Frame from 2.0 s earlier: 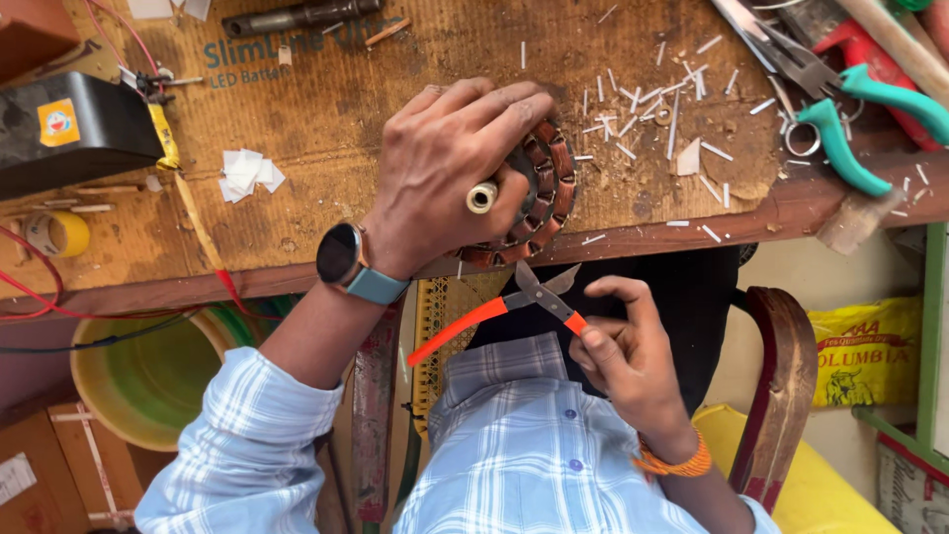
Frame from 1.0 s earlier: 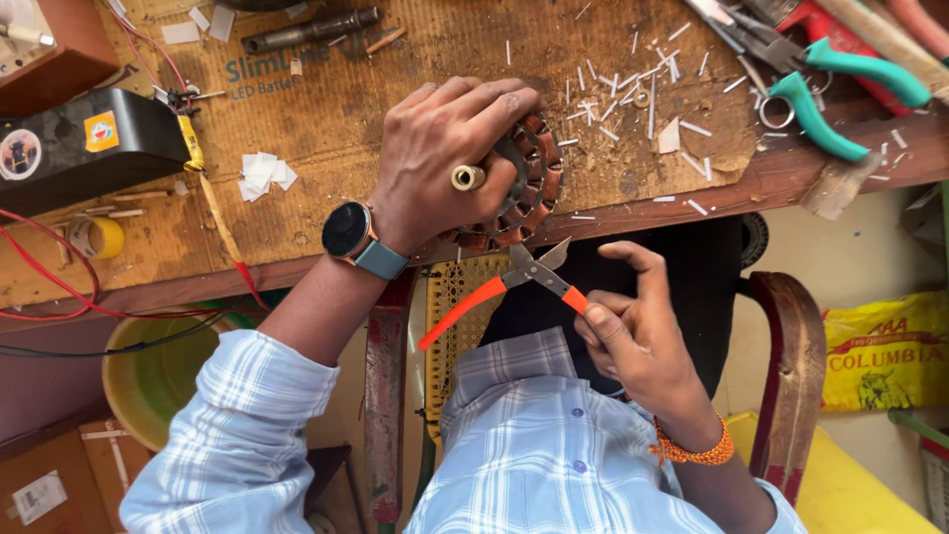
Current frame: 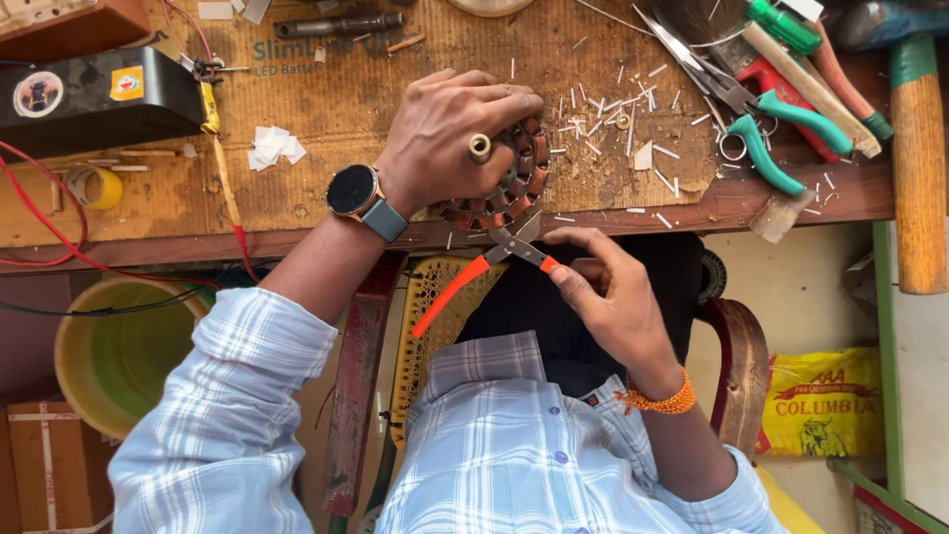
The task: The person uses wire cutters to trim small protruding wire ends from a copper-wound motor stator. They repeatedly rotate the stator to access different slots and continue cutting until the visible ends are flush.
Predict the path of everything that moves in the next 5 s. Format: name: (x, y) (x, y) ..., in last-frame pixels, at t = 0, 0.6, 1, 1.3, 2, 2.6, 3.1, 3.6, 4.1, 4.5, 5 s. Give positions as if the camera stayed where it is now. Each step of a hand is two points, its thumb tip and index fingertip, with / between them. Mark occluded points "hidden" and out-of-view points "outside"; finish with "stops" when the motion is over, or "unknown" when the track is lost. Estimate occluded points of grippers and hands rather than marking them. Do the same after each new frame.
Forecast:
copper-wound motor stator: (489, 166) (498, 187) (480, 152) (487, 157) (477, 145) (477, 145) (477, 145) (489, 147) (499, 149) (494, 146) (478, 147)
orange-handled wire cutters: (507, 251) (504, 270) (495, 236) (500, 240) (509, 243) (504, 245) (492, 245) (482, 257) (492, 251) (492, 252) (501, 252)
left hand: (488, 147)/(530, 103) (492, 166)/(535, 115) (488, 130)/(529, 76) (502, 133)/(535, 94) (461, 294)/(430, 262) (486, 323)/(476, 337) (473, 237)/(436, 118) (527, 136)/(535, 74) (533, 128)/(540, 78) (529, 123)/(537, 81) (504, 116)/(520, 74)
right hand: (555, 272)/(551, 242) (543, 292)/(575, 266) (540, 260)/(551, 246) (545, 264)/(532, 245) (572, 287)/(552, 248) (517, 302)/(479, 279) (502, 296)/(451, 288) (479, 306)/(450, 297) (479, 315)/(452, 289) (483, 300)/(459, 301) (487, 297)/(494, 309)

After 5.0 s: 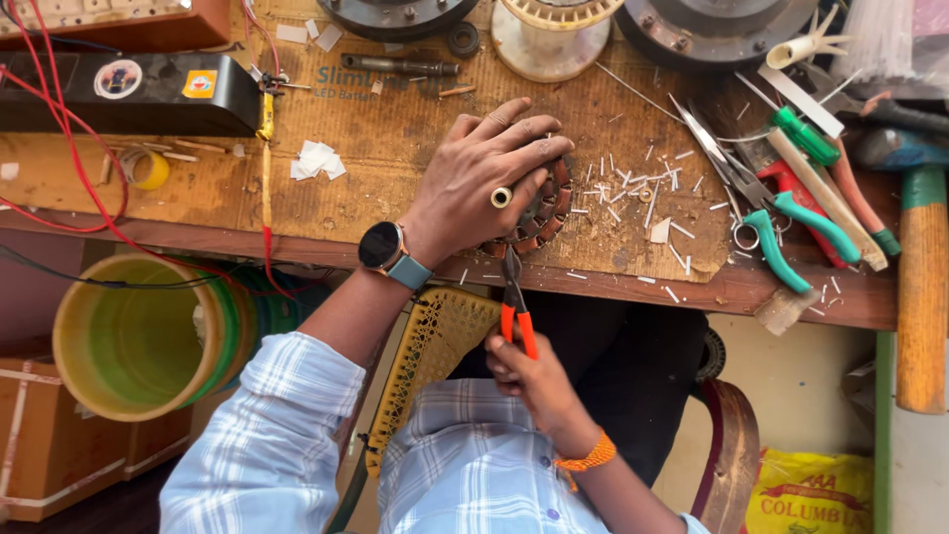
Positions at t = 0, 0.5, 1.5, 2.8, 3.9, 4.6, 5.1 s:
copper-wound motor stator: (510, 196) (513, 199) (509, 189) (519, 192) (507, 227) (507, 215) (486, 189)
orange-handled wire cutters: (513, 297) (590, 352) (597, 340) (527, 298) (515, 329) (500, 318) (484, 283)
left hand: (540, 172)/(561, 138) (538, 177)/(561, 142) (556, 394)/(575, 414) (553, 198)/(565, 127) (546, 220)/(571, 195) (506, 205)/(565, 175) (484, 173)/(536, 151)
right hand: (492, 338)/(496, 351) (606, 398)/(560, 391) (610, 372)/(597, 349) (561, 338)/(533, 316) (563, 380)/(534, 350) (534, 366)/(551, 358) (527, 333)/(531, 308)

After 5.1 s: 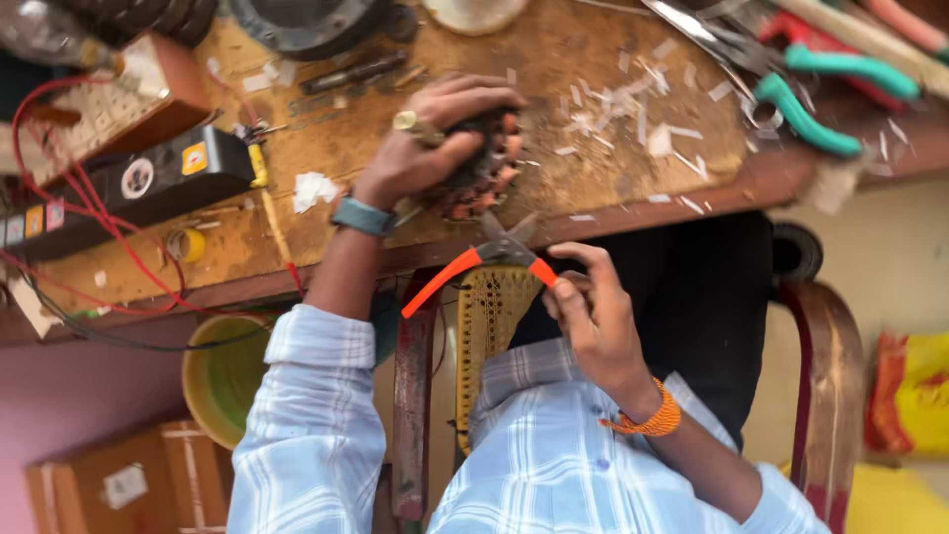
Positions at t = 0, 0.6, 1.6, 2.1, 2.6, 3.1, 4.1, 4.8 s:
copper-wound motor stator: (472, 160) (365, 147) (304, 295) (307, 325) (301, 327) (320, 295) (363, 290) (349, 361)
orange-handled wire cutters: (504, 252) (550, 303) (666, 31) stops
left hand: (464, 144)/(510, 104) (350, 108)/(377, 36) (253, 276)/(253, 237) (267, 309)/(263, 270) (266, 310)/(271, 270) (269, 295)/(271, 227) (335, 261)/(353, 219) (290, 317)/(305, 285)
right hand: (560, 289)/(558, 262) (621, 345)/(585, 317) (526, 166)/(514, 135) (535, 184)/(517, 167) (570, 189)/(522, 153) (564, 195)/(509, 170) (750, 217)/(733, 210) (620, 114)/(622, 112)

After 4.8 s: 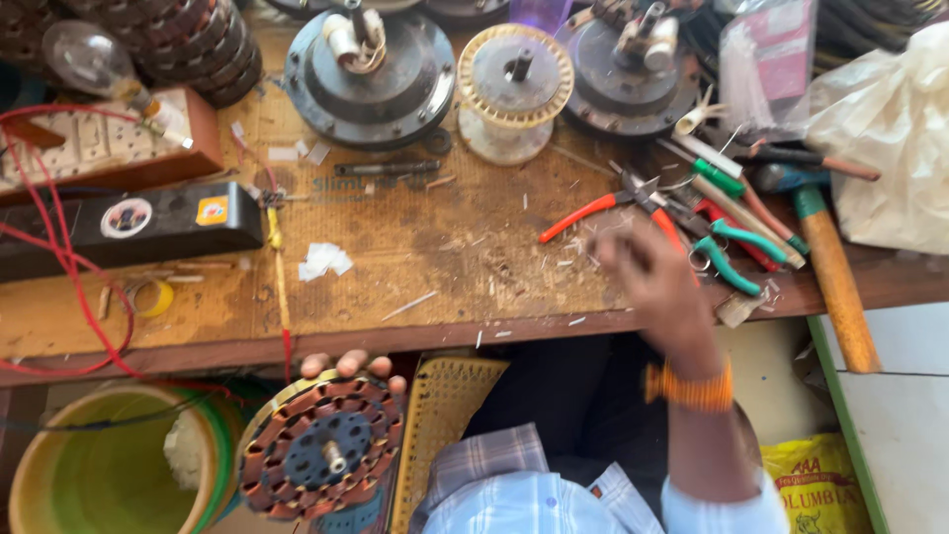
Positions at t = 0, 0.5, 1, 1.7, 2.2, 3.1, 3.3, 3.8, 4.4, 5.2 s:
copper-wound motor stator: (322, 448) (332, 495) (338, 478) (284, 385) (342, 447) (373, 420) (488, 321) (501, 263) (490, 249) (491, 237)
orange-handled wire cutters: (635, 200) (635, 200) (635, 200) (635, 200) (635, 200) (635, 200) (635, 200) (626, 196) (625, 179) (554, 359)
cream plastic spool stand: (512, 92) (512, 92) (512, 92) (512, 92) (512, 92) (504, 272) (532, 267) (508, 318) stops
dark metal shaft: (520, 68) (522, 56) (340, 174) (311, 194) stops
left hand: (259, 392)/(290, 358) (279, 446)/(312, 422) (310, 438)/(343, 402) (235, 342)/(257, 281) (298, 428)/(315, 372) (331, 386)/(363, 318) (470, 278)/(499, 237) (543, 219)/(547, 207) (452, 237)/(446, 189) (425, 199)/(423, 176)
right hand: (602, 249)/(599, 247) (512, 25)/(529, 5) (366, 187)/(358, 154) (775, 381)/(766, 365) (630, 300)/(620, 292) (553, 277)/(540, 249) (573, 275)/(564, 254) (648, 235)/(657, 215) (647, 210)/(657, 147) (605, 398)/(574, 375)

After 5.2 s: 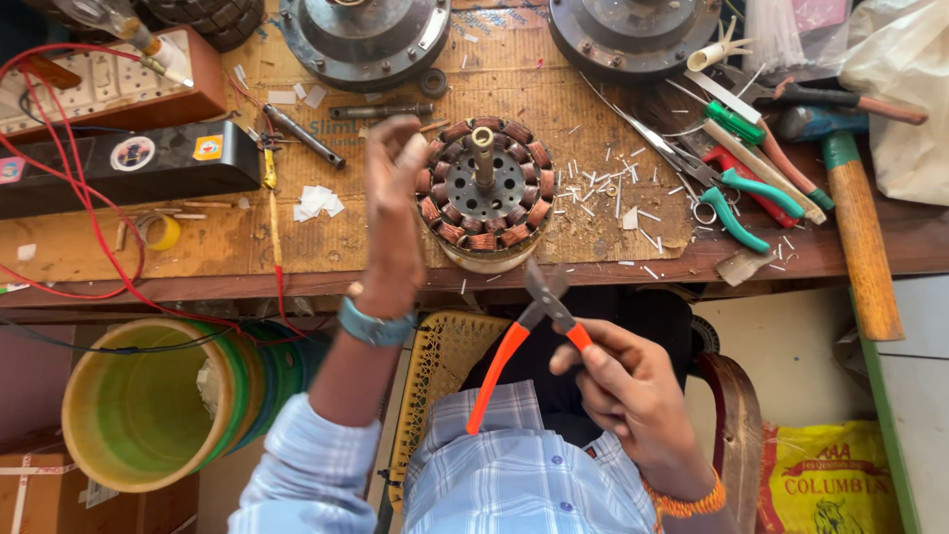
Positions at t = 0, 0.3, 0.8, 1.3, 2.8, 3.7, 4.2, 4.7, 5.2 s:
copper-wound motor stator: (485, 184) (485, 184) (489, 201) (490, 199) (482, 223) (485, 189) (485, 189) (485, 189) (507, 205)
orange-handled wire cutters: (543, 310) (543, 297) (544, 305) (537, 292) (517, 302) (505, 298) (503, 302) (486, 297) (501, 301)
left hand: (413, 141)/(416, 119) (463, 43)/(477, 83) (524, 113)/(516, 115) (529, 121)/(514, 128) (537, 142)/(523, 144) (418, 188)/(389, 196) (503, 398)/(462, 406) (548, 193)/(515, 77) (547, 167)/(541, 133)
right hand: (594, 352)/(566, 329) (594, 337)/(563, 314) (607, 350)/(577, 333) (603, 327)/(570, 320) (554, 335)/(552, 310) (561, 369)/(547, 295) (514, 357)/(459, 366) (475, 363)/(449, 380) (482, 365)/(499, 394)

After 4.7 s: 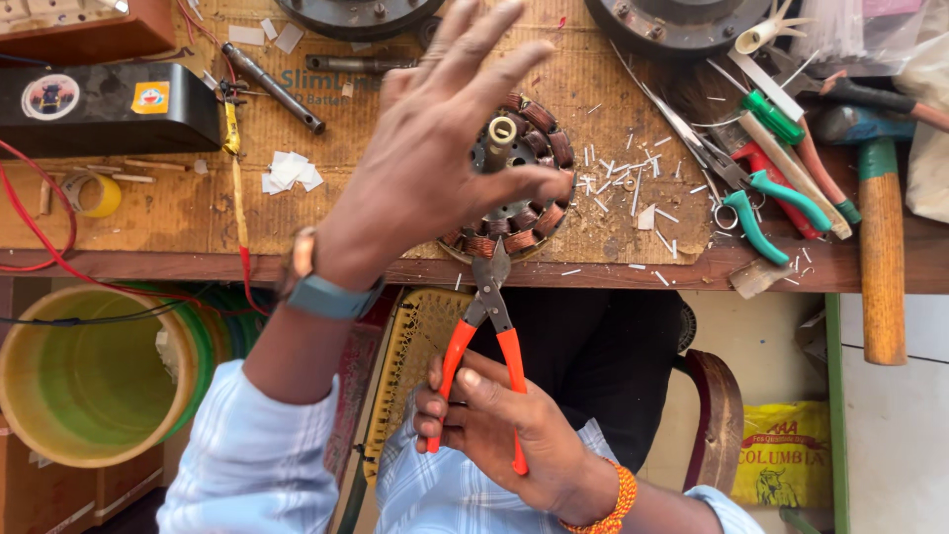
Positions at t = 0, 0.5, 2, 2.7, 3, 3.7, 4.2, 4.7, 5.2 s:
copper-wound motor stator: (497, 175) (514, 192) (492, 171) (492, 171) (496, 175) (490, 179) (473, 182) (447, 170) (465, 173)
orange-handled wire cutters: (488, 306) (508, 311) (639, 326) (535, 306) (546, 294) (729, 314) (690, 321) (747, 348) (768, 379)
left hand: (569, 189)/(543, 41) (567, 154)/(561, 110) (582, 351)/(566, 387) (495, 207)/(442, 95) (515, 169)/(516, 102) (478, 190)/(486, 123) (417, 166)/(438, 148) (424, 191)/(442, 179) (461, 153)/(477, 133)
right hand: (469, 372)/(438, 385) (475, 370)/(490, 397) (668, 345)/(665, 308) (579, 344)/(557, 327) (593, 330)/(564, 313) (765, 363)/(721, 339) (713, 365)/(673, 343) (748, 389)/(721, 365) (766, 421)/(744, 404)

